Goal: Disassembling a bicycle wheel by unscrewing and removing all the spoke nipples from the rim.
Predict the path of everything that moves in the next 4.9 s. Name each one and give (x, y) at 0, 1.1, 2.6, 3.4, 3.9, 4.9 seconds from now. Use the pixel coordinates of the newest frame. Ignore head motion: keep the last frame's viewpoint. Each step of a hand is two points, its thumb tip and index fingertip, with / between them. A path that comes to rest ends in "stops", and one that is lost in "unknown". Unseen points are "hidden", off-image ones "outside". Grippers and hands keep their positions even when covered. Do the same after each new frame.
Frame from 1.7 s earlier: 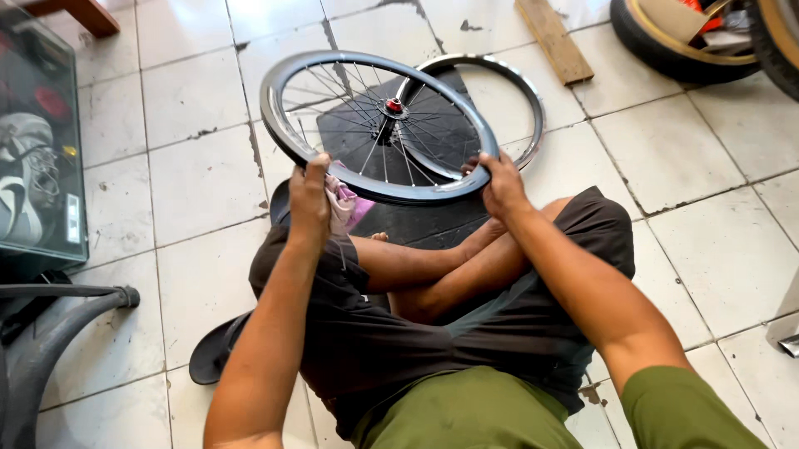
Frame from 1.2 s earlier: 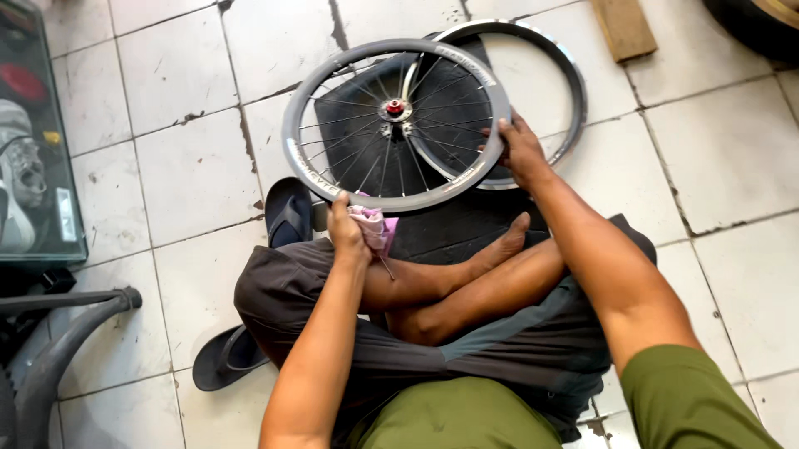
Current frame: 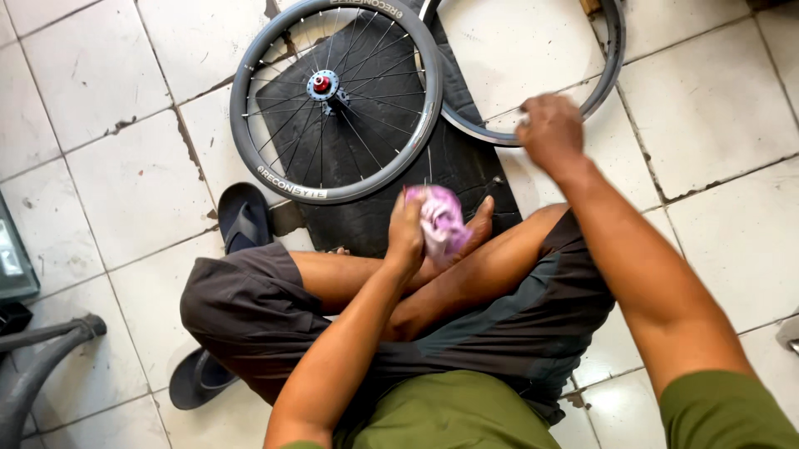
pink-purple cloth rag: (439, 222) (581, 177) hidden (571, 179) stops
thin bent metal nipple driver: (429, 175) hidden hidden (560, 104) (526, 105) (438, 186)
small red spoke wrench: hidden (381, 294) (345, 234) (405, 223) (422, 220) (422, 220)
dark flip-flop sandal: (245, 221) (245, 221) (245, 221) (245, 221) (248, 215) (194, 347)
left hand: (424, 196)/(425, 192) (385, 298)/(367, 301) (358, 246)/(344, 244) (439, 216)/(424, 201) (251, 213)/(223, 196) (414, 167)/(406, 174)
right hand: (521, 130)/(524, 118) (588, 174)/(595, 177) unknown

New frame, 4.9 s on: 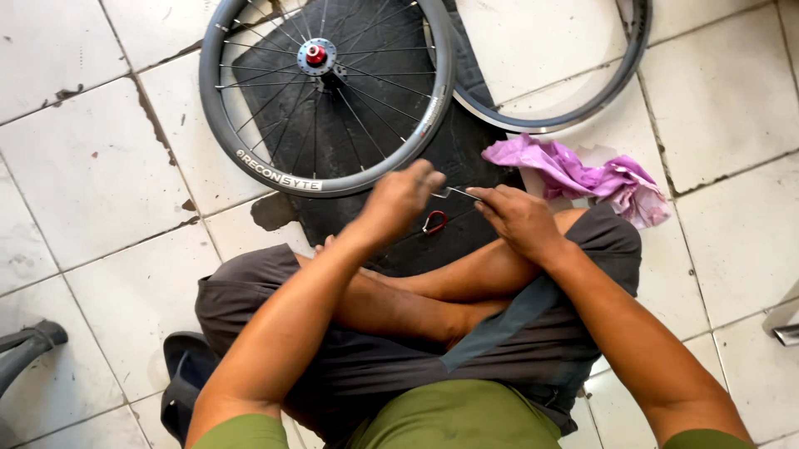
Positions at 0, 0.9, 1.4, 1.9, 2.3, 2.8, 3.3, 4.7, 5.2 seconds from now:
black spoked bicycle wheel with red hub: (326, 69) (353, 111) (341, 104) (334, 110) (334, 111) (334, 113) (336, 108) (314, 69) (336, 111)
thin bent metal nipple driver: (464, 193) (487, 201) (534, 159) (503, 169) (502, 165) (496, 163) (503, 170) (481, 168) (496, 167)
left hand: (439, 172)/(428, 178) (443, 159)/(441, 151) (441, 149)/(431, 145) (434, 143)/(430, 144) (436, 146)/(430, 146) (435, 147)/(430, 147) (433, 153)/(426, 152) (362, 57)/(358, 113) (432, 157)/(425, 155)
right hand: (478, 201)/(471, 190) (477, 142)/(471, 143) (510, 157)/(505, 145) (499, 173)/(491, 163) (496, 167)/(488, 158) (483, 158)/(474, 148) (470, 161)/(467, 155) (477, 166)/(476, 166) (482, 161)/(485, 168)

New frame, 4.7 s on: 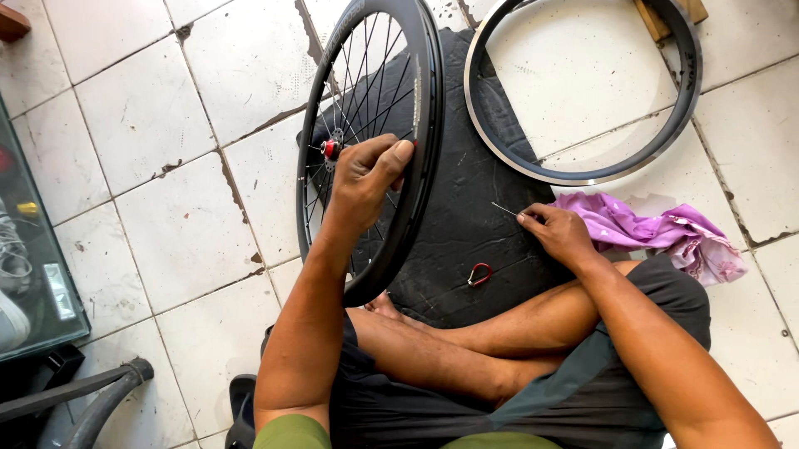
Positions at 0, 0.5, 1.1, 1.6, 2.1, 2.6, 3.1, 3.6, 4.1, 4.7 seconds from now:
black spoked bicycle wheel with red hub: (365, 147) (384, 173) (385, 170) (387, 171) (387, 169) (386, 168) (386, 170) (385, 170) (387, 171) (393, 175)
thin bent metal nipple driver: (524, 218) (540, 217) (537, 215) (559, 234) (559, 231) (554, 229) (552, 228) (552, 225) (553, 226) (546, 211)
left hand: (406, 144)/(403, 188) (474, 211)/(467, 209) (474, 212)/(468, 211) (482, 200)/(475, 203) (480, 204)/(475, 204) (476, 205)/(474, 204) (476, 203)/(474, 203) (476, 205)/(473, 203) (473, 205)/(471, 207) (481, 206)/(477, 209)
right hand: (520, 217)/(519, 216) (525, 212)/(528, 218) (524, 213)/(526, 214) (540, 234)/(542, 233) (518, 222)/(517, 222) (517, 218)/(516, 217) (516, 218)/(516, 217) (515, 215)/(514, 212) (517, 214)/(513, 212) (535, 212)/(540, 212)

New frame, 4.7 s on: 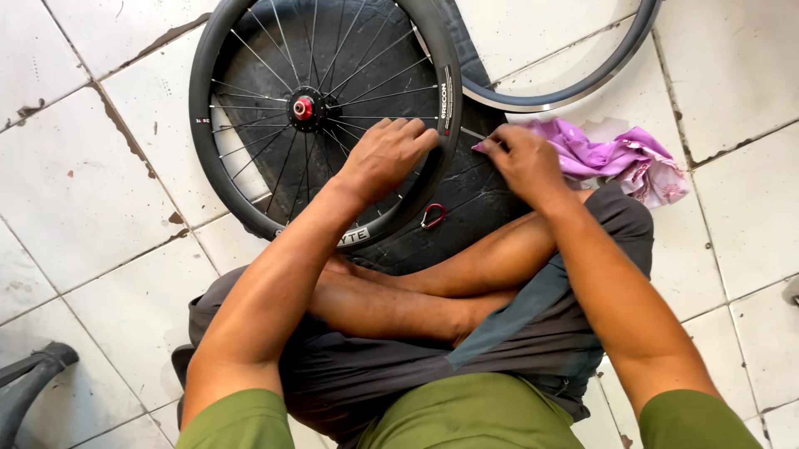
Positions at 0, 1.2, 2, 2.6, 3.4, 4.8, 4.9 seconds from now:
black spoked bicycle wheel with red hub: (322, 109) (343, 126) (341, 126) (318, 117) (326, 153) (331, 139) (331, 138)
thin bent metal nipple driver: (497, 143) hidden hidden (477, 154) (534, 202) (531, 195) (531, 196)
left hand: (427, 142)/(423, 145) (451, 170)/(447, 160) (446, 171)/(443, 162) (422, 163)/(418, 166) (418, 167)/(420, 159) (443, 170)/(439, 169) (442, 171)/(439, 170)
right hand: (486, 146)/(491, 145) (460, 190)/(461, 183) (447, 192)/(449, 186) (479, 158)/(483, 150) (523, 198)/(528, 191) (488, 182)/(487, 175) (488, 181)/(487, 175)

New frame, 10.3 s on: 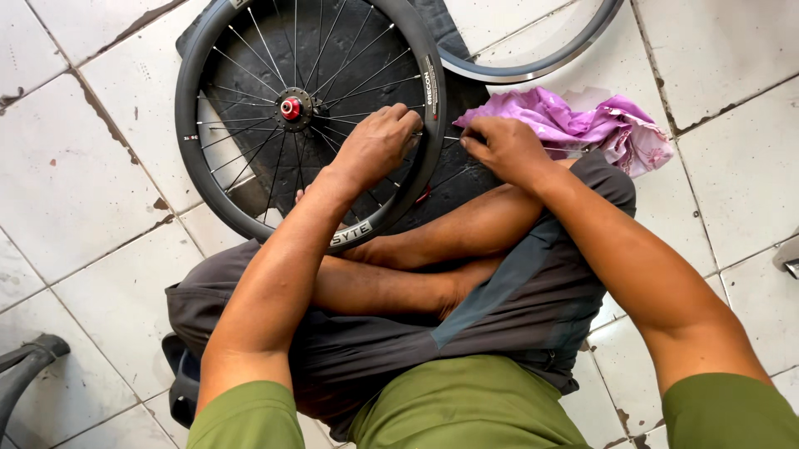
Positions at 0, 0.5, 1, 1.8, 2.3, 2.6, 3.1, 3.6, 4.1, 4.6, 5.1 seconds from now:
right hand: (461, 140)/(473, 140) (466, 141)/(469, 138) (467, 140)/(470, 141) (466, 138)/(470, 134) (464, 150)/(466, 145) (466, 144)/(469, 139) (465, 138)/(469, 134) (464, 130)/(465, 124) (463, 130)/(465, 127) (465, 151)/(465, 147) (472, 135)/(473, 131)

